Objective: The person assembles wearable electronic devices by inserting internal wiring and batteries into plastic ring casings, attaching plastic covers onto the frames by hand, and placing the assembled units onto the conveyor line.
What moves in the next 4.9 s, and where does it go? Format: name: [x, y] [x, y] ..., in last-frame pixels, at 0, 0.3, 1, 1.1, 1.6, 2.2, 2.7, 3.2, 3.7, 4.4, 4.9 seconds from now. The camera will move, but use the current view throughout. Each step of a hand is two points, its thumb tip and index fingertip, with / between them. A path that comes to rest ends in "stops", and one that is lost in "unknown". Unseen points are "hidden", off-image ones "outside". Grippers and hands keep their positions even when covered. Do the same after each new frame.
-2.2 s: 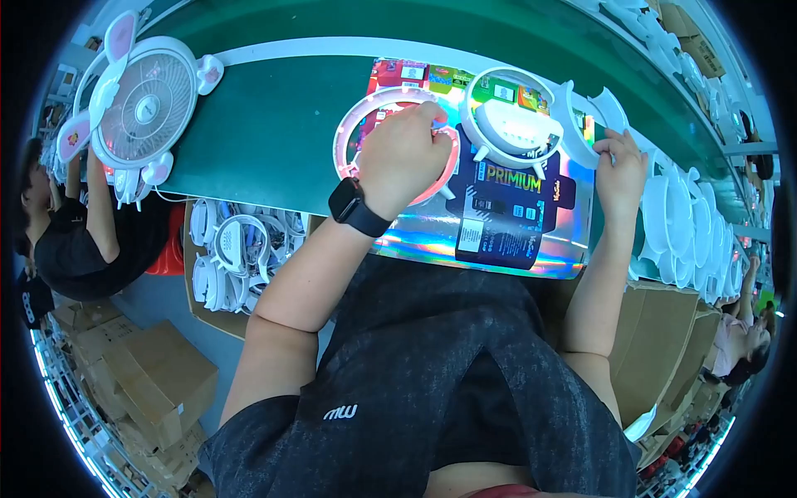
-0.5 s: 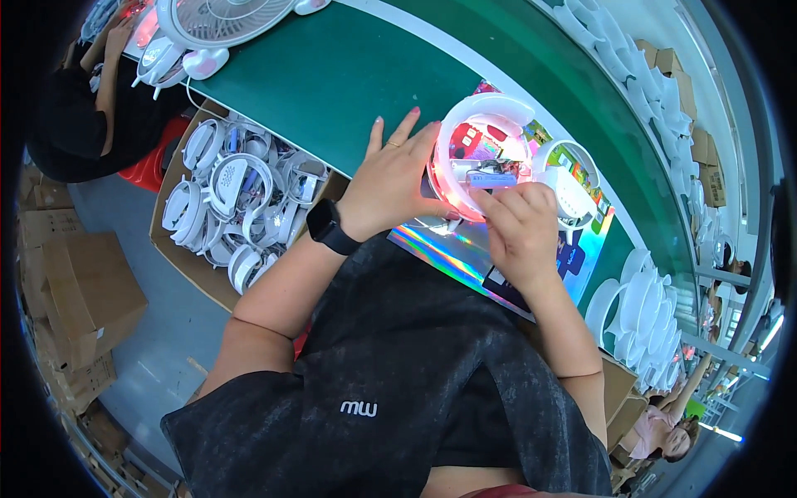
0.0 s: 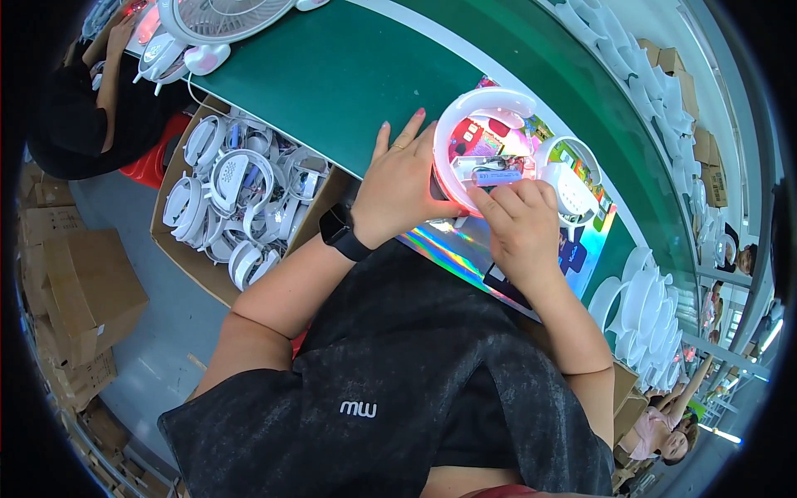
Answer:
red-lit LED ring frame with battery: [483, 166] [485, 165] [491, 193] [491, 211] [506, 239] [501, 254] [497, 257] [499, 259] [505, 268] [509, 263] [525, 240]
translucent white curved cover: [487, 151] [488, 155] [489, 188] [490, 208] [506, 239] [501, 254] [498, 256] [500, 259] [506, 267] [510, 262] [525, 237]
left hand: [463, 209]/[443, 125] [465, 211]/[448, 130] [471, 246]/[445, 168] [465, 270]/[443, 192] [493, 184]/[499, 159] [501, 201]/[505, 195] [490, 203]/[503, 187] [497, 192]/[499, 183] [535, 225]/[509, 219] [523, 242]/[505, 209] [506, 228]/[493, 188]
right hand: [493, 217]/[476, 189] [501, 215]/[480, 191] [499, 254]/[482, 235] [512, 273]/[494, 253] [536, 247]/[542, 232] [545, 253]/[532, 242] [539, 265]/[555, 243] [540, 264]/[550, 240] [545, 267]/[556, 244] [565, 235]/[536, 243] [588, 241]/[557, 227]

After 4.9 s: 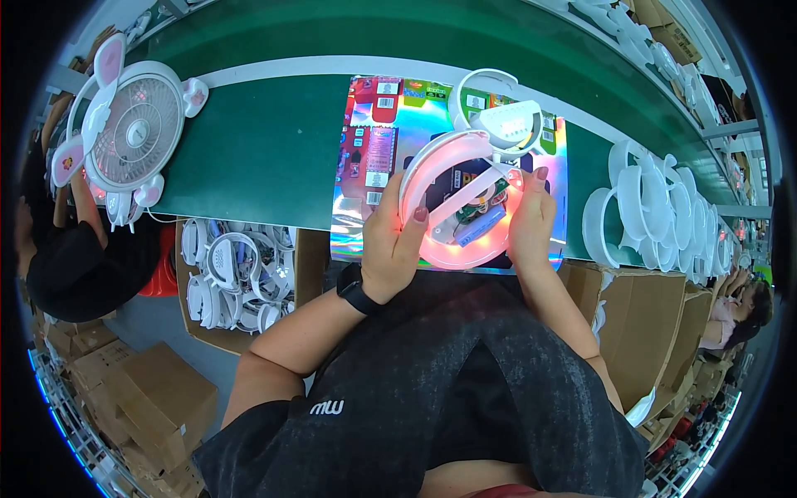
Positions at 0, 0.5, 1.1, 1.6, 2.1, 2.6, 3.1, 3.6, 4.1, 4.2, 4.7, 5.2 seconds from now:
red-lit LED ring frame with battery: [463, 204] [467, 186] [470, 190] [487, 199] [496, 215] [518, 232] [482, 225] [431, 224] [420, 198] [428, 201] [414, 157] [513, 24]
white ring casing with display: [498, 115] [498, 115] [498, 115] [498, 115] [498, 115] [498, 115] [494, 144] [495, 148] [490, 140] [443, 160] [429, 133] [520, 18]
translucent white curved cover: [461, 202] [464, 184] [469, 188] [487, 198] [496, 214] [524, 237] [487, 230] [433, 229] [420, 202] [428, 205] [413, 158] [512, 26]
left hand: [424, 207]/[405, 174] [437, 205]/[419, 170] [466, 148]/[468, 116] [476, 185]/[456, 141] [464, 153]/[447, 144] [446, 95]/[421, 136] [424, 84]/[410, 116] [398, 78]/[399, 96] [408, 68]/[409, 87] [391, 60]/[401, 76] [364, 116]/[370, 102] [385, 121]/[384, 109]
right hand: [534, 171]/[502, 172] [560, 177]/[516, 161] [541, 200]/[529, 158] [491, 196]/[512, 159] [468, 190]/[500, 156] [485, 105]/[476, 138] [504, 117]/[509, 107] [487, 186]/[493, 124] [472, 185]/[480, 117] [445, 206]/[432, 140] [436, 184]/[421, 138] [508, 57]/[502, 23]

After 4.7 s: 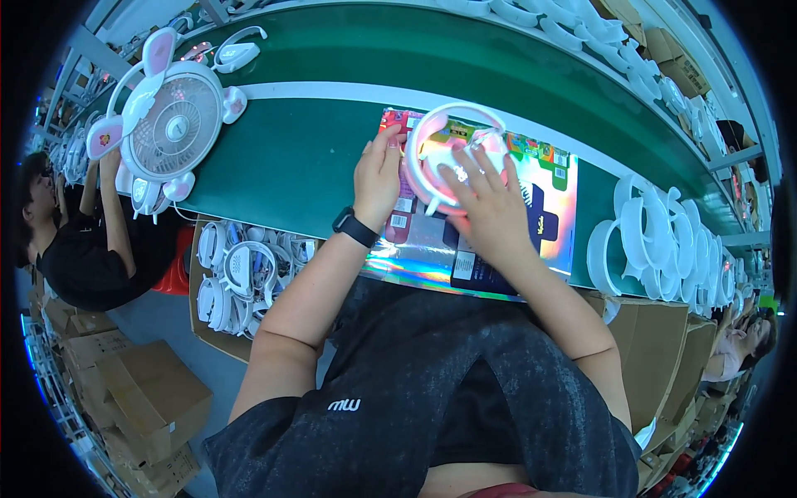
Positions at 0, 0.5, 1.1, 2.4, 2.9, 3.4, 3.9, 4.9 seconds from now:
red-lit LED ring frame with battery: [453, 166] [534, 66] [635, 132] stops
white ring casing with display: [458, 157] [540, 60] [642, 130] stops
translucent white curved cover: [453, 166] [532, 68] [632, 129] stops
red-lit LED ring frame with battery: [197, 55] [197, 55] [197, 55] [197, 55] [393, 49] [429, 190] [429, 195] [423, 200]
white ring casing with display: [238, 51] [238, 51] [238, 51] [483, 82] [521, 75] [538, 182] stops
left hand: [395, 142]/[401, 130] [413, 149]/[413, 137] [382, 100]/[375, 91] [453, 84]/[465, 68] [406, 80]/[396, 63] [447, 245]/[434, 221] [465, 217]/[461, 212] [455, 206]/[456, 201]
right hand: [456, 211]/[446, 166] [527, 97]/[523, 63] [487, 140]/[496, 125] [486, 114]/[482, 92] [509, 110]/[514, 96] [547, 226]/[546, 210] [476, 219]/[481, 205] [471, 214]/[473, 209]

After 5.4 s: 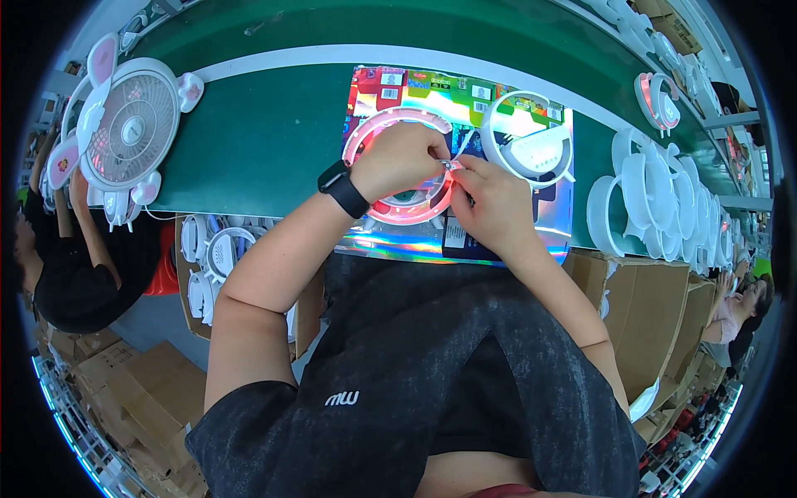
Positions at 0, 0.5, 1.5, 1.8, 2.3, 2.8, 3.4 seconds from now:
red-lit LED ring frame with battery: [401, 166] [401, 166] [428, 158] [404, 178] [404, 178] [433, 158] [462, 184]
translucent white curved cover: [635, 190] [635, 190] [645, 192] [525, 151] [384, 161] [399, 166] [426, 195]
left hand: [438, 167]/[440, 164] [439, 165]/[440, 162] [467, 146]/[463, 129] [514, 211]/[511, 169] [357, 112]/[385, 106] [419, 206]/[378, 121] [437, 238]/[398, 171]
right hand: [458, 186]/[457, 173] [456, 197]/[458, 177] [650, 207]/[655, 197] [577, 181]/[573, 157] [465, 196]/[457, 170] [457, 204]/[420, 182] [495, 229]/[468, 217]

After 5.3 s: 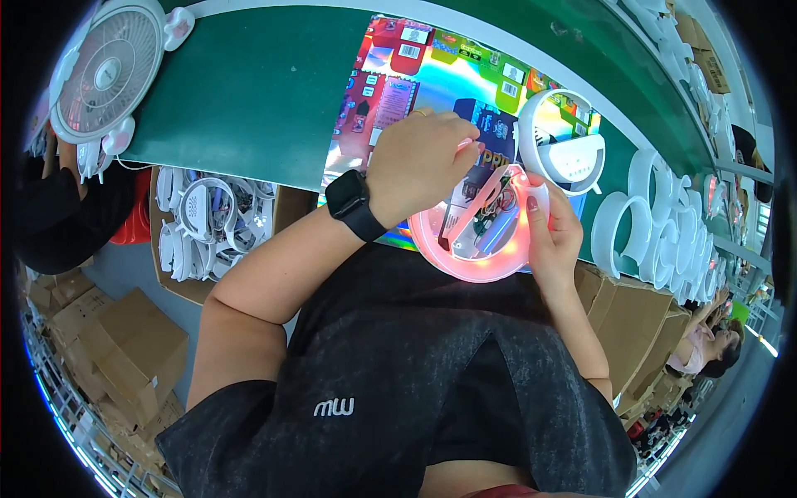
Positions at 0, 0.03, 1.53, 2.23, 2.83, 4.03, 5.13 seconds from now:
red-lit LED ring frame with battery: [476, 219] [477, 218] [491, 217] [428, 258] [605, 2] hidden hidden
white ring casing with display: [562, 143] [562, 143] [562, 143] [486, 143] [591, 4] hidden hidden
translucent white curved cover: [474, 219] [476, 219] [489, 211] [409, 328] [626, 2] hidden hidden
left hand: [474, 149]/[469, 139] [474, 149]/[469, 138] [461, 176]/[452, 132] [398, 100]/[399, 111] [402, 116]/[403, 109] [404, 124]/[402, 114] [407, 124]/[407, 117]
right hand: [529, 198]/[527, 179] [528, 198]/[527, 179] [562, 150]/[538, 151] [472, 198]/[471, 173] [562, 43]/[556, 15] [504, 41]/[511, 51] [492, 48]/[501, 47]

